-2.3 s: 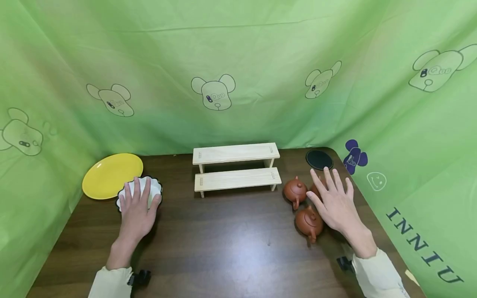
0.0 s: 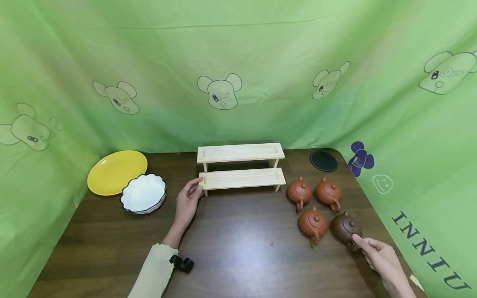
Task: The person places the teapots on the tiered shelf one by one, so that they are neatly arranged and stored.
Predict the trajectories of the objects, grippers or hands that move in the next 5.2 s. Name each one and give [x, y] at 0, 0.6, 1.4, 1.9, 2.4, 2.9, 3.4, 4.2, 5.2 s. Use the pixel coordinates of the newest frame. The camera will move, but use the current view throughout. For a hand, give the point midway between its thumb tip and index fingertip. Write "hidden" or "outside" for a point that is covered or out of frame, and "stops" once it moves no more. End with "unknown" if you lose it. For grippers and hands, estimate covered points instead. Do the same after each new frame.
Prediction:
dark brown clay teapot: [345, 228] [345, 228] [354, 211] [325, 195] [298, 190] [274, 183] [256, 178] [233, 165] [225, 152]
right hand: [361, 246] [355, 244] [366, 229] [337, 212] [310, 205] [283, 199] [261, 190] [237, 175] [225, 159]

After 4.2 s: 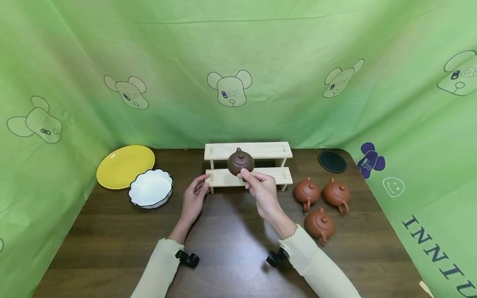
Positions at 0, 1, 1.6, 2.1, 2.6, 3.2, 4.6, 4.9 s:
dark brown clay teapot: [241, 163] [232, 149] [231, 145] stops
right hand: [244, 174] [232, 157] [232, 153] [231, 152] [232, 155] [246, 158] [322, 191] [342, 191]

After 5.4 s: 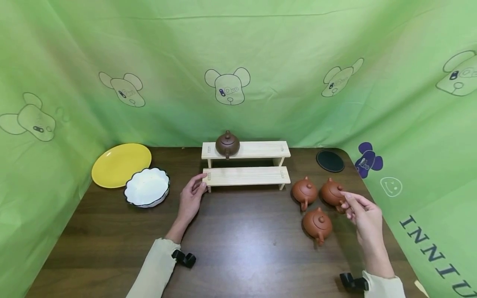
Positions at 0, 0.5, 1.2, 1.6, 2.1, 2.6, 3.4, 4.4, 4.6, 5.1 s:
reddish-brown clay teapot: [332, 193] [332, 193] [334, 193] [333, 192] [341, 186] [338, 177] [304, 165] [280, 150] [278, 148] [271, 144]
right hand: [349, 194] [355, 202] [343, 206] [343, 204] [351, 199] [346, 191] [310, 179] [283, 161] [280, 158] [274, 156]

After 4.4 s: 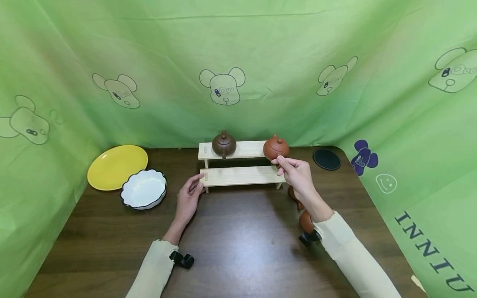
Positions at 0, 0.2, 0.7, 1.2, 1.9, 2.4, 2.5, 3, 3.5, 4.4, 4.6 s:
reddish-brown clay teapot: [276, 149] [274, 147] [267, 144] stops
right hand: [279, 160] [276, 157] [271, 155] [269, 153] [280, 155] [294, 166] [298, 170] [309, 187] [313, 199] [325, 230] [325, 233]

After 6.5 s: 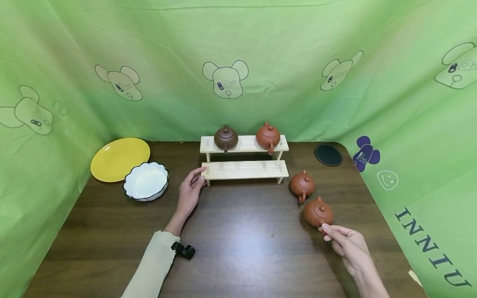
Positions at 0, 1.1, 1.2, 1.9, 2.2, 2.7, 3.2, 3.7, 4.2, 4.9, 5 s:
reddish-brown clay teapot: [318, 214] [286, 188] [281, 187] [253, 175] [248, 170] [238, 168] [232, 165] stops
right hand: [327, 231] [293, 204] [289, 202] [260, 188] [253, 182] [241, 179] [234, 175] [235, 175] [245, 177] [273, 177] [279, 178]

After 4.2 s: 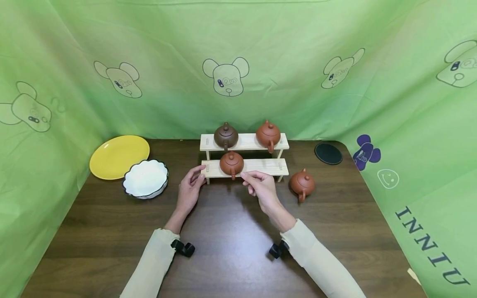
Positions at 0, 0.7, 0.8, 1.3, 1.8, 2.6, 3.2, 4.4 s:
right hand: [245, 176] [273, 176] [279, 177] [296, 188] [309, 197] [306, 197] [303, 196] [305, 192]

